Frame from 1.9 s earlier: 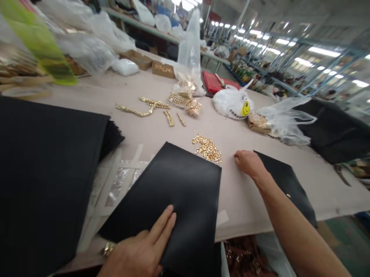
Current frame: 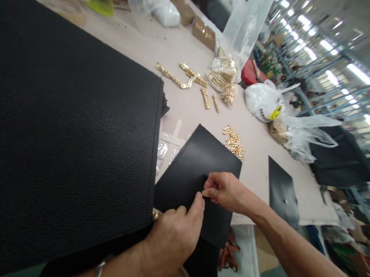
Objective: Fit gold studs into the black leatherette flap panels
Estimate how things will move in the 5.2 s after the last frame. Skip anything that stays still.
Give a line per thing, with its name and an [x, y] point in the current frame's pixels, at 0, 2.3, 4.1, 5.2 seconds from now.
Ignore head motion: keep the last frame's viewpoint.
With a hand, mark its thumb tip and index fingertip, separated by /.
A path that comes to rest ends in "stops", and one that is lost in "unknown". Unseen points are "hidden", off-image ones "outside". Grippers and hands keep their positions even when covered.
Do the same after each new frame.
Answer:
black leatherette flap panel: [198, 189] [288, 196] hidden [286, 194]
small gold stud: [203, 193] [293, 202] hidden [289, 200]
handful of gold studs: [156, 215] outside hidden hidden
left hand: [190, 220]/[202, 203] [179, 234]/[192, 233] unknown
right hand: [205, 192]/[207, 194] [296, 209]/[298, 211] unknown

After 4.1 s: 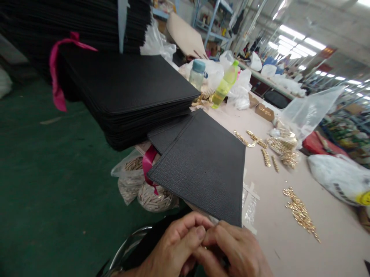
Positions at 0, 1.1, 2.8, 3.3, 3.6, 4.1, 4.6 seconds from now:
black leatherette flap panel: [205, 165] hidden hidden hidden hidden [254, 228] [254, 223]
right hand: [200, 248]/[204, 255] [253, 237]/[249, 232] unknown

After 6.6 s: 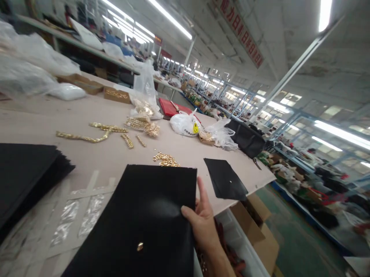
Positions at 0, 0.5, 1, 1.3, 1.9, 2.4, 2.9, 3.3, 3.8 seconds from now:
black leatherette flap panel: [145, 227] [236, 183] [225, 182] stops
black leatherette flap panel: [23, 181] [23, 181] [23, 181] [23, 181] [23, 181] outside outside outside outside
small gold stud: [140, 247] [196, 200] [221, 180] stops
right hand: [182, 208]/[198, 178] [244, 173]/[252, 170] [214, 186]/[213, 183] outside outside unknown

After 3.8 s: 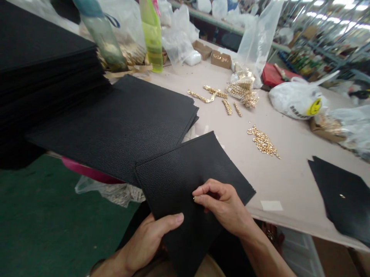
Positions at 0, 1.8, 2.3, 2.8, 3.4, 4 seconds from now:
black leatherette flap panel: [191, 196] hidden hidden hidden [214, 178] [216, 178]
small gold stud: [194, 198] hidden hidden hidden [217, 185] [216, 184]

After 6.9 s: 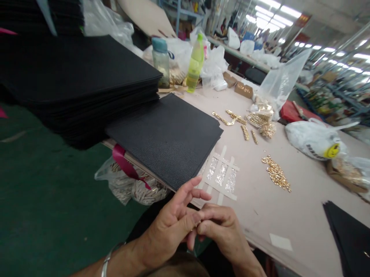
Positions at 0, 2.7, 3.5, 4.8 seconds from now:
black leatherette flap panel: [168, 138] [168, 138] hidden [226, 205]
small gold stud: hidden [182, 150] [217, 187] [218, 211]
left hand: [200, 212]/[200, 181] [141, 184]/[152, 183] unknown
right hand: [196, 227]/[192, 225] [185, 155]/[174, 150] [218, 190]/[214, 185] [220, 212]/[219, 216]

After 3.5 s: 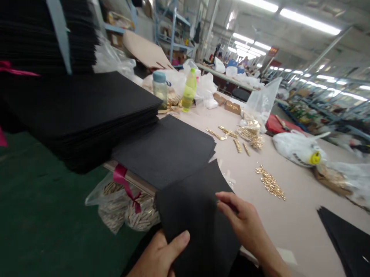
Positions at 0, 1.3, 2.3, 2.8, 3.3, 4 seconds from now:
black leatherette flap panel: hidden [228, 220] hidden hidden [229, 207] [233, 210]
small gold stud: [218, 202] [221, 226] hidden hidden hidden [237, 214]
right hand: [219, 204]/[215, 200] [223, 227]/[222, 232] unknown

